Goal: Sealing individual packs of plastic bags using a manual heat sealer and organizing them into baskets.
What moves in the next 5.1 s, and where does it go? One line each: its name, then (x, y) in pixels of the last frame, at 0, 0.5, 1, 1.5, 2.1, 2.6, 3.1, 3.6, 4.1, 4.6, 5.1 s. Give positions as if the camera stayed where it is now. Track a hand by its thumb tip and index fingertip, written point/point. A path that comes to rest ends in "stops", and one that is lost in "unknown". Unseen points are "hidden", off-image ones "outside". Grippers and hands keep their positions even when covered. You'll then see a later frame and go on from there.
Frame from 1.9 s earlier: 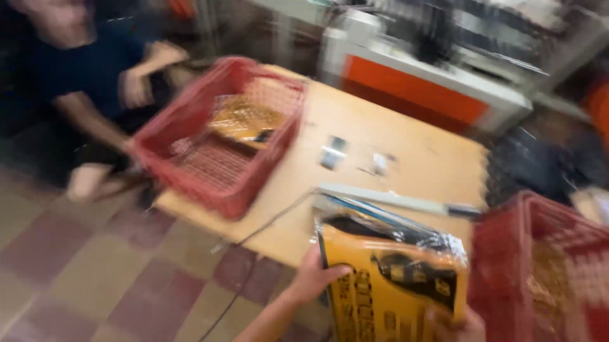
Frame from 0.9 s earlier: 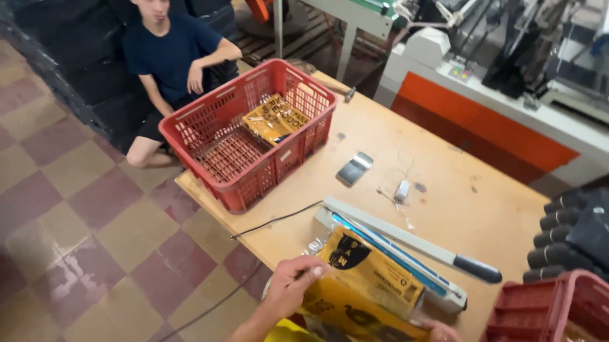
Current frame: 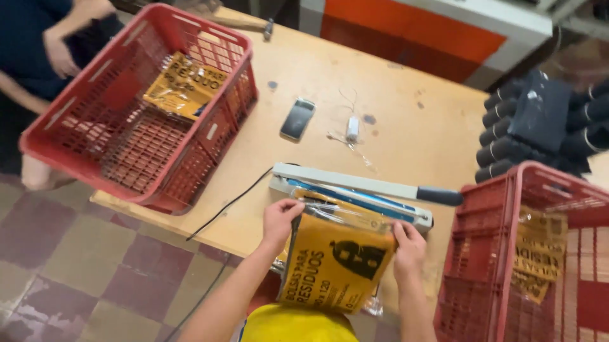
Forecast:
yellow pack of trash bags: (335, 261) (332, 264) (329, 261) (330, 255) (333, 254) (332, 253) (337, 247) (334, 250) (334, 249) (331, 244) (330, 263)
heat sealer arm with black handle: (367, 184) (367, 184) (367, 184) (367, 184) (356, 195) (353, 201) (353, 201) (353, 203) (357, 200) (370, 186) (363, 181)
left hand: (303, 206)/(303, 207) (314, 198)/(312, 198) (311, 202)/(309, 205) (310, 194)/(307, 196) (310, 196)/(306, 199) (312, 198)/(309, 203) (312, 196)/(309, 200) (313, 196)/(310, 201) (307, 194)/(309, 199) (313, 197)/(304, 197) (313, 220)/(310, 214)
right hand: (396, 225)/(391, 225) (385, 228)/(385, 231) (383, 225)/(382, 229) (381, 216)/(382, 220) (413, 189)/(421, 191) (408, 195)/(414, 200) (407, 195)/(414, 200) (409, 196)/(415, 200) (413, 193)/(414, 198) (420, 178)/(430, 185) (422, 209)/(422, 209)

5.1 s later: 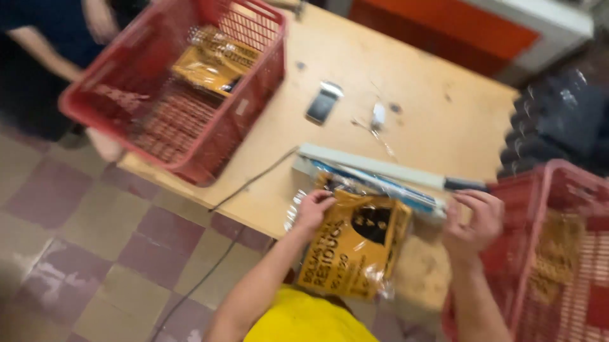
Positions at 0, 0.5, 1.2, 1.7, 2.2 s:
yellow pack of trash bags: (350, 245) (324, 245) (267, 242) (263, 205) (264, 73)
left hand: (337, 202)/(334, 197) (312, 238)/(313, 231) (261, 227)/(262, 224) (271, 183)/(271, 180) (169, 84)/(188, 69)
right hand: (455, 198)/(456, 198) (349, 256)/(355, 233) (319, 232)/(320, 231) unknown

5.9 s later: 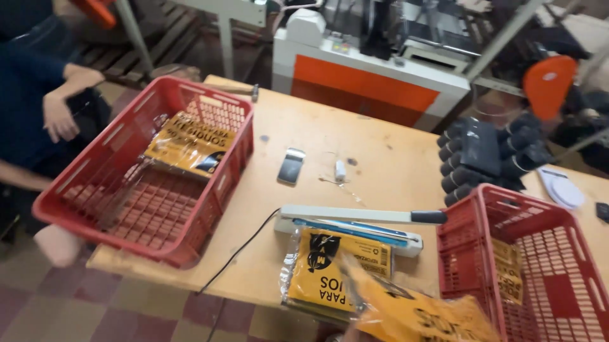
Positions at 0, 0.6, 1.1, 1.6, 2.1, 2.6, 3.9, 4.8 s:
yellow pack of trash bags: (419, 312) (357, 277) (347, 244) (359, 288) (376, 285) (351, 285) (346, 288) (345, 283)
heat sealer arm with black handle: (364, 215) (364, 215) (364, 215) (364, 215) (364, 215) (364, 215) (364, 215) (351, 235)
left hand: (396, 306)/(406, 302) (351, 268)/(344, 267) (341, 259)/(335, 247) (326, 266)/(334, 258) (342, 270)/(344, 268) (333, 236)/(326, 244) (318, 232)/(314, 233) (319, 229)/(315, 232)

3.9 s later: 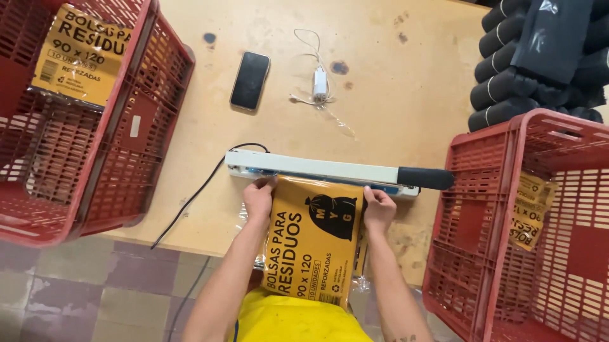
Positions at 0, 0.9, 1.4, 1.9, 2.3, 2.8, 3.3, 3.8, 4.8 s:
yellow pack of trash bags: (314, 242) (310, 241) (313, 243) (313, 242) (314, 241) (313, 242) (313, 251) (311, 296) outside
heat sealer arm with black handle: (341, 170) (331, 171) (326, 174) (328, 172) (329, 172) (331, 171) (340, 168) stops
left hand: (279, 180)/(276, 179) (281, 178)/(277, 179) (280, 179)/(277, 183) (278, 180)/(275, 186) (278, 181)/(275, 187) (281, 181)/(277, 187) (285, 197)/(282, 193) (284, 284)/(277, 278) outside
right hand: (366, 188)/(365, 193) (401, 163)/(407, 160) (396, 165)/(401, 160) (397, 164)/(402, 161) (397, 163)/(402, 162) (399, 162)/(403, 162) (438, 178)/(457, 167) (357, 277)/(360, 242) outside/(149, 335)

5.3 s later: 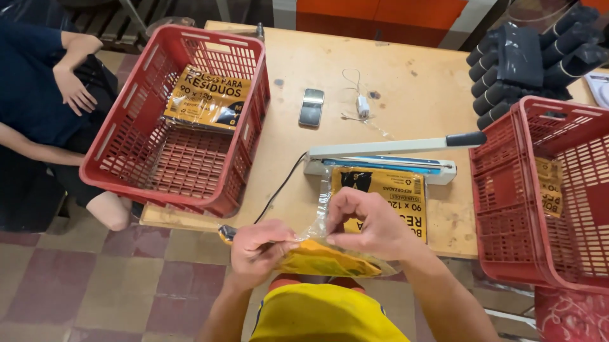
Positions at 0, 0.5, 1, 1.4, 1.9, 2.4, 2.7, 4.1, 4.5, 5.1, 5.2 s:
yellow pack of trash bags: (319, 256) (327, 232) (355, 209) (329, 203) (257, 128) (213, 91) (210, 99) hidden hidden (196, 96) (196, 96)
yellow pack of trash bags: (549, 187) (549, 187) (549, 187) hidden hidden hidden hidden (509, 178) (509, 178) outside outside
left hand: (296, 244)/(296, 241) (303, 224)/(304, 220) (337, 198)/(339, 191) (284, 184)/(277, 170) (181, 148)/(189, 144) (164, 87)/(152, 81) (220, 122)/(210, 103) unknown
right hand: (326, 241)/(330, 226) (354, 228)/(348, 192) (389, 215)/(372, 163) (354, 193)/(358, 190) (303, 113)/(306, 101) (258, 95)/(265, 91) (284, 194)/(290, 185) (528, 191)/(551, 201) (536, 192)/(536, 195) outside outside

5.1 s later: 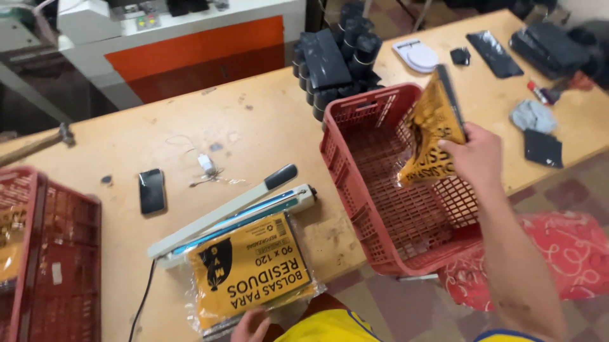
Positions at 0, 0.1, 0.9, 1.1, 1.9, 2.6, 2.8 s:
yellow pack of trash bags: (433, 133) (438, 130) outside outside outside (245, 277) (251, 275)
left hand: (275, 312)/(271, 306) (284, 309)/(282, 296) outside outside outside (196, 272)/(193, 268) (199, 253)/(199, 253)
right hand: (439, 142)/(445, 136) (452, 146)/(460, 131) (278, 329)/(294, 272) outside/(223, 327) (255, 317)/(250, 316) (273, 222)/(271, 214) (272, 213)/(274, 211)

